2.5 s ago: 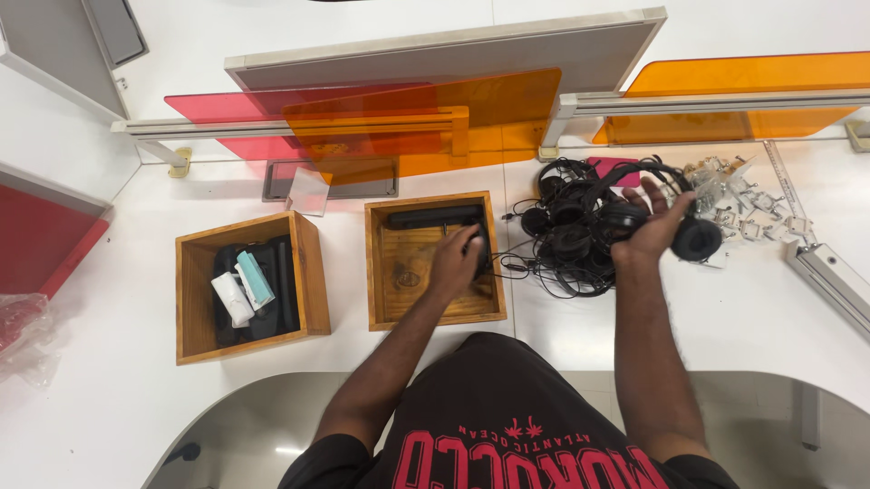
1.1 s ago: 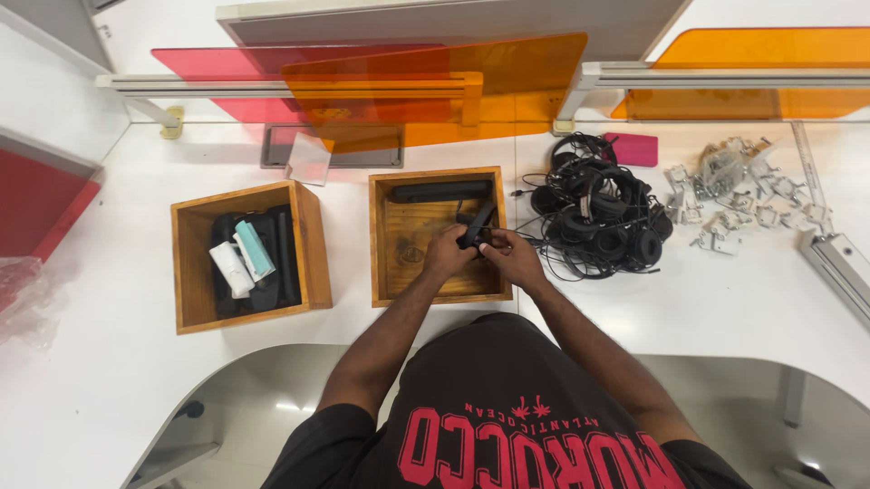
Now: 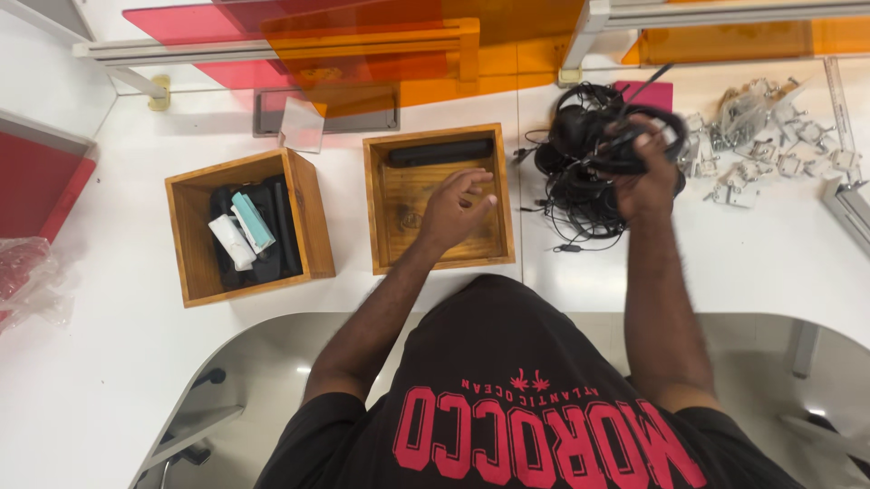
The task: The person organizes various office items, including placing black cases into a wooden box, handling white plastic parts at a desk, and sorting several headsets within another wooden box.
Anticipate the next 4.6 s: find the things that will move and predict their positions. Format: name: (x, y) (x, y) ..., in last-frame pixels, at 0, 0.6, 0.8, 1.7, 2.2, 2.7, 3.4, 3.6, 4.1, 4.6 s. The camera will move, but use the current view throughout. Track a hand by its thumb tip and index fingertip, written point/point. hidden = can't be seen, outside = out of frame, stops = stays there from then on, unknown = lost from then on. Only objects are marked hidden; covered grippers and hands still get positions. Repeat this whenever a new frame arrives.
long black speakerphone: (440, 152) (440, 152) (440, 152) (457, 177) (437, 190) (546, 159) (623, 101) (612, 106) (611, 138) (595, 129)
left hand: (492, 200)/(490, 177) (460, 193)/(452, 174) (435, 188)/(427, 159) (439, 214)/(421, 179) (442, 223)/(422, 217) (526, 205)/(534, 200) (500, 245)/(482, 210) (474, 258)/(455, 229) (429, 254)/(419, 237) (305, 259)/(283, 241)
right hand: (644, 140)/(634, 122) (659, 141)/(701, 140) (666, 156)/(700, 147) (512, 231)/(519, 214) (508, 227)/(514, 213) (509, 226)/(545, 172) (589, 164)/(644, 116) (584, 165)/(639, 118) (578, 197)/(607, 166) (479, 217)/(495, 198)

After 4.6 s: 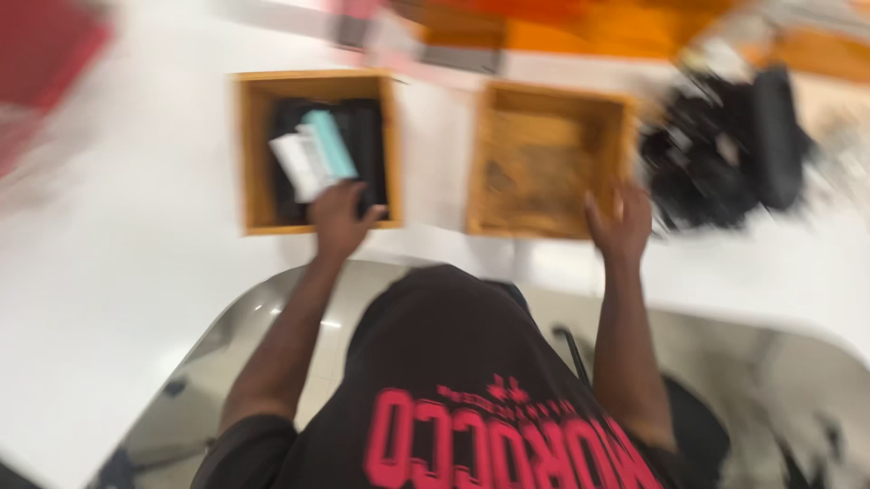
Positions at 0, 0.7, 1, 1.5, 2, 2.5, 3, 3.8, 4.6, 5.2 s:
long black speakerphone: (776, 136) (752, 119) (530, 79) (134, 169) (97, 169) (161, 135) (182, 116) (124, 197) (209, 127) (240, 132)
white remote control: (295, 166) (295, 166) (295, 166) (295, 166) (237, 158) (334, 112) (398, 158) (375, 175) (375, 175) hidden
white remote with blue label: hidden hidden hidden hidden hidden (278, 167) (278, 167) (263, 154) (401, 148) (377, 171)
left hand: (384, 204)/(362, 179) (322, 185)/(294, 165) (278, 167)/(250, 158) (181, 157)/(170, 149) (142, 159)/(107, 159) (202, 141)/(153, 125) (214, 122)/(184, 102) (141, 190)/(115, 171) (222, 134)/(188, 116) (279, 153)/(234, 120)
right hand: (590, 199)/(614, 183) (707, 148)/(753, 141) (530, 130)/(560, 99) (245, 181)/(265, 155) (208, 189)/(220, 131) (314, 122)/(321, 108) (395, 157)/(406, 148) (233, 186)/(253, 161) (380, 171)/(398, 158) (379, 192)/(387, 179)

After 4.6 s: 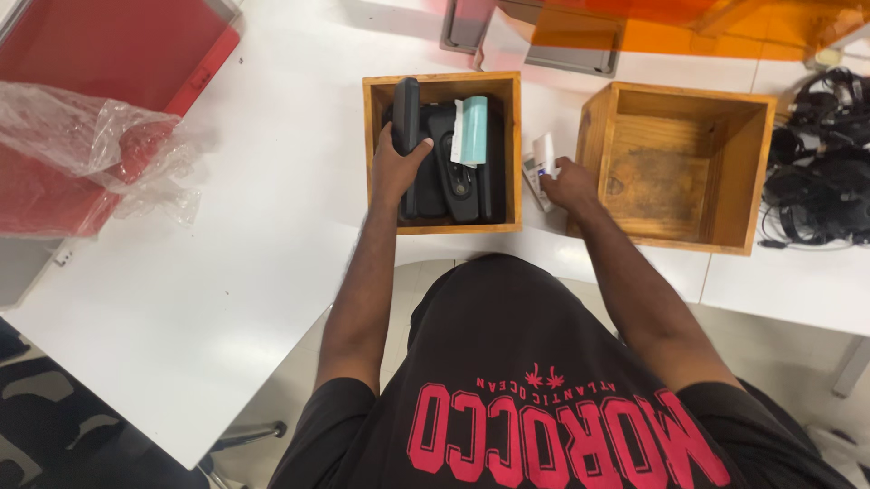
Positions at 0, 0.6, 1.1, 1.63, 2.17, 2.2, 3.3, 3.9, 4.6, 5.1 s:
long black speakerphone: (406, 136) (423, 139) (458, 161) stops
white remote with blue label: (546, 156) (541, 180) (588, 185) stops
deep wooden box: (443, 152) (443, 152) (467, 155) (485, 157) (503, 153) (505, 155) (556, 164) stops
square wooden box: (673, 167) (673, 167) (686, 177) (694, 178) (781, 191) stops
black headset with microphone: hidden hidden hidden hidden outside outside (784, 194) (758, 216) stops
left hand: (431, 144)/(387, 125) (463, 161)/(427, 129) (575, 227)/(574, 176) (568, 215)/(568, 172) (580, 206)/(568, 169) (582, 206)/(570, 171) (672, 204)/(661, 176) (660, 232)/(654, 218) stops
right hand: (545, 180)/(558, 168) (571, 204)/(574, 191) (751, 241)/(790, 234) (744, 240)/(765, 236) outside outside (776, 222)/(810, 204) (863, 226)/outside outside outside

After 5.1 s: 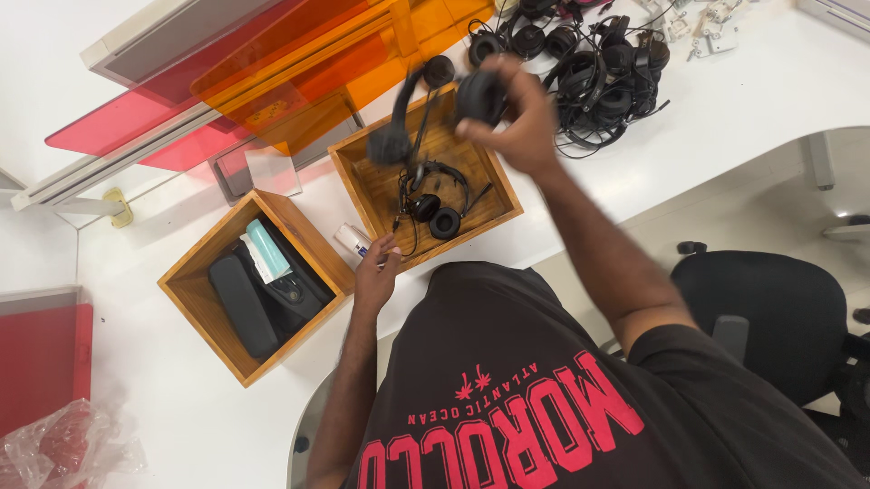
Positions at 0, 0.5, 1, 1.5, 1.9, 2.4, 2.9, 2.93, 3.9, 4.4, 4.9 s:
black padded headset: (435, 109) (444, 193) (444, 193) (444, 193) (444, 193) hidden hidden hidden hidden hidden hidden
black headset with microphone: (595, 92) (595, 92) (579, 84) (530, 64) (452, 125) (429, 198) (419, 195) (419, 195) (419, 195) hidden hidden
black wired headset: hidden hidden hidden hidden (627, 76) (627, 76) (615, 85) (615, 85) (583, 48) (428, 179) (403, 184)
left hand: (397, 251)/(393, 236) (402, 252)/(398, 240) (398, 252)/(395, 240) (402, 248)/(399, 236) (384, 232)/(392, 221) (406, 230)/(385, 212) (398, 242)/(390, 230) (398, 243)/(390, 230) (418, 231)/(413, 217) (411, 239)/(393, 218) (391, 236)/(372, 222)
right hand: (464, 129)/(486, 70) (461, 167)/(473, 141) (565, 89)/(616, 61) (544, 72)/(577, 29) (482, 135)/(489, 99) (444, 202)/(466, 162) (599, 103)/(638, 85) (604, 102)/(645, 83) (555, 92)/(569, 77) (414, 223)/(421, 189) (552, 108)/(571, 94)

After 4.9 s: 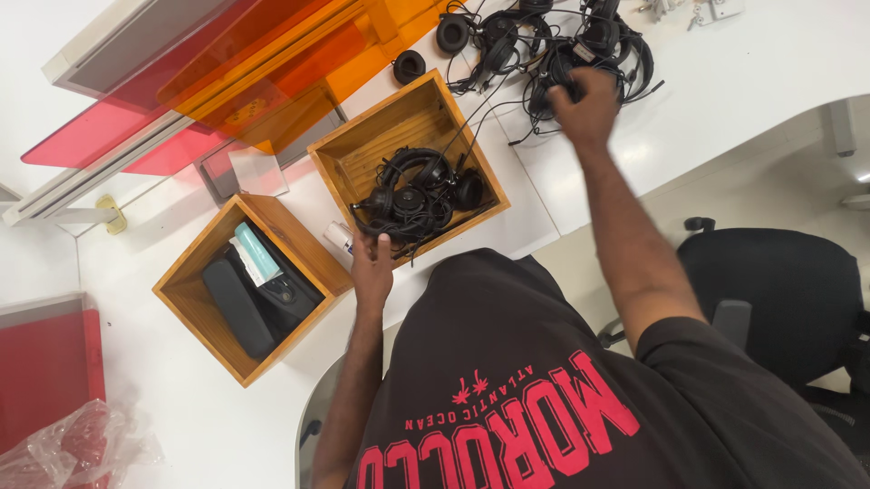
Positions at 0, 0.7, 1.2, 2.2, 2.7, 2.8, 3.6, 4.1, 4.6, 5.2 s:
black headset with white label: (585, 60) (595, 60) (609, 90) (421, 177) (419, 157) stops
black wired headset: (571, 105) (571, 105) (571, 105) (571, 105) (556, 102) (556, 96) (567, 121) (541, 133) (400, 176) (387, 168)
black on-ear headset: (627, 60) (627, 60) (627, 60) (627, 60) (627, 60) (627, 60) (607, 109) (526, 162) (505, 153) (501, 151)
left hand: (386, 238)/(367, 224) (378, 241)/(369, 237) (387, 242)/(364, 221) (403, 255)/(386, 234) (402, 255)/(386, 235) (404, 256)/(388, 237) (400, 249)/(384, 234) (401, 229)/(389, 219) (357, 222)/(344, 205) (420, 240)/(383, 208)
right hand: (549, 95)/(569, 78) (572, 99)/(609, 68) (586, 123)/(607, 112) (439, 209)/(444, 157) (532, 122)/(548, 100) (546, 121)/(567, 87) (556, 154)/(587, 130) (518, 169)/(532, 122) (396, 209)/(389, 153) (519, 185)/(520, 159)

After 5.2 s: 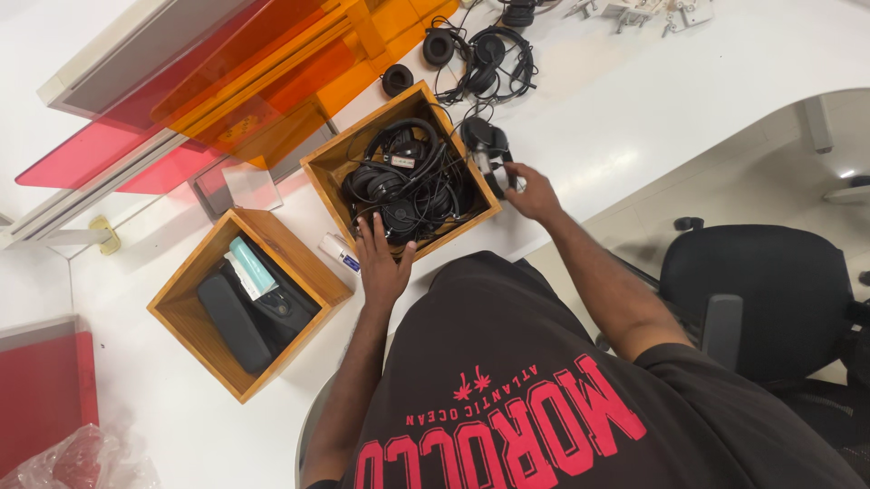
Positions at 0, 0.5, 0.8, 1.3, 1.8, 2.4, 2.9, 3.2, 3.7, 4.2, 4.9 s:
black on-ear headset: (489, 153) (503, 112) (425, 136) (416, 186) (406, 196) (406, 196) (406, 196) (406, 196) (406, 196) hidden hidden
black wired headset: (498, 62) (498, 62) (498, 62) (498, 62) (498, 62) (533, 83) (541, 102) (443, 168) (422, 183) (429, 182) (447, 119)
left hand: (413, 244)/(375, 214) (423, 246)/(375, 212) (410, 225)/(371, 200) (404, 245)/(368, 216) (415, 244)/(367, 209) (409, 244)/(369, 214) (404, 242)/(366, 213) (398, 240)/(364, 214) (393, 229)/(348, 206) (442, 202)/(410, 158) (443, 198)/(408, 160)
right hand: (509, 186)/(508, 160) (503, 159)/(495, 156) (444, 201)/(437, 191) (426, 226)/(417, 213) (484, 126)/(492, 106) (507, 145)/(515, 137) (500, 177)/(512, 167) (433, 226)/(439, 209) (432, 221)/(438, 177) (453, 228)/(447, 210) (450, 222)/(439, 168)

